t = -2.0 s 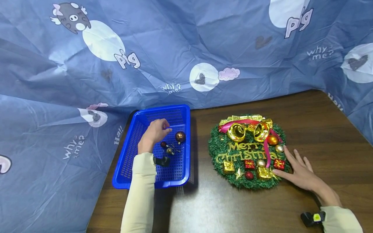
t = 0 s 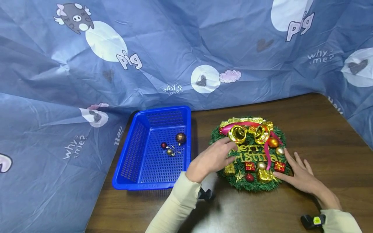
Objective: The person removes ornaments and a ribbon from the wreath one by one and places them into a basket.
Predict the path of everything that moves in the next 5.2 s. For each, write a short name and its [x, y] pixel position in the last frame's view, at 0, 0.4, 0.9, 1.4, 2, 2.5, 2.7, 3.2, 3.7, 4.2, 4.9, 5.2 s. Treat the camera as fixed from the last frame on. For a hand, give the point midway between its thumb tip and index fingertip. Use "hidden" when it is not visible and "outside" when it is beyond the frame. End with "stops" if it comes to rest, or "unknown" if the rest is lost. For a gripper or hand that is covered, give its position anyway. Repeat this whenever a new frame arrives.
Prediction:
small red ball ornament: [250, 178] [250, 178] [250, 178] [251, 178] hidden hidden hidden [251, 176] [245, 166] [233, 154] [209, 137] [196, 134]
left hand: [232, 153] [242, 165] [247, 173] [247, 173] [246, 175] [246, 175] [245, 174] [245, 173] [241, 164] [232, 152] [208, 137] [195, 135]

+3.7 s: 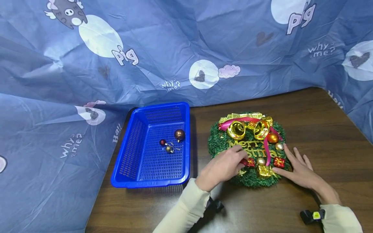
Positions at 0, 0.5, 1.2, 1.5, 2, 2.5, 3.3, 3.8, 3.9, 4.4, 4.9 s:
small red ball ornament: [244, 162] [233, 151] [208, 134] [195, 132] [174, 129] [163, 130] hidden hidden hidden hidden hidden
left hand: [241, 160] [231, 149] [207, 134] [194, 132] [175, 130] [164, 130] [153, 142] [153, 141] [152, 140] [156, 132] [172, 130]

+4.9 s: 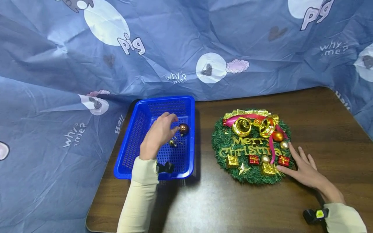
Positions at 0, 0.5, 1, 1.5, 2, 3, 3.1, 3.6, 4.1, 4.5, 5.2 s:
small pale gold ball ornament: [265, 159] [265, 159] [265, 159] [265, 159] [265, 159] [268, 159] [268, 159] [268, 160] [269, 160] [269, 156] [255, 142]
left hand: [177, 124] [192, 128] [212, 131] [232, 137] [251, 146] [264, 157] [264, 157] [264, 159] [265, 158] [265, 154] [253, 140]

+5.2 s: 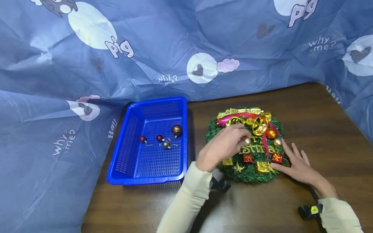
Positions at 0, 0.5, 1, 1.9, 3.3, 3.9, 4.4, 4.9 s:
small pale gold ball ornament: [247, 141] [227, 131] [196, 121] [162, 124] hidden [154, 150] stops
left hand: [245, 139] [226, 130] [195, 119] [162, 123] [153, 146] [152, 143] [166, 127] [203, 119]

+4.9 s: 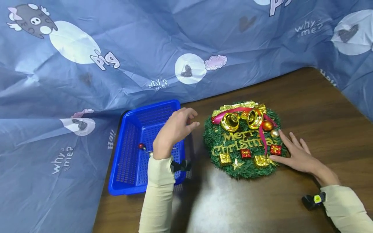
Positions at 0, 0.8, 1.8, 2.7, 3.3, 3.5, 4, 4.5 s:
left hand: [196, 120] [241, 120] [270, 130] [276, 132] [279, 135] [279, 136] [275, 134] [273, 131]

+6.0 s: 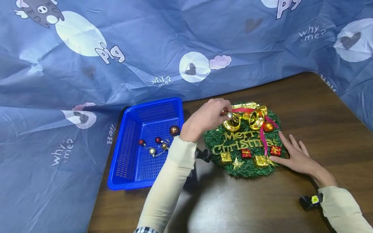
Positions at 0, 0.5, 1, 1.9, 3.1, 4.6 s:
small pale gold ball ornament: [228, 115] [203, 112] [183, 113] [161, 122] [160, 132] hidden
left hand: [227, 115] [201, 112] [181, 113] [160, 122] [159, 131] [194, 104]

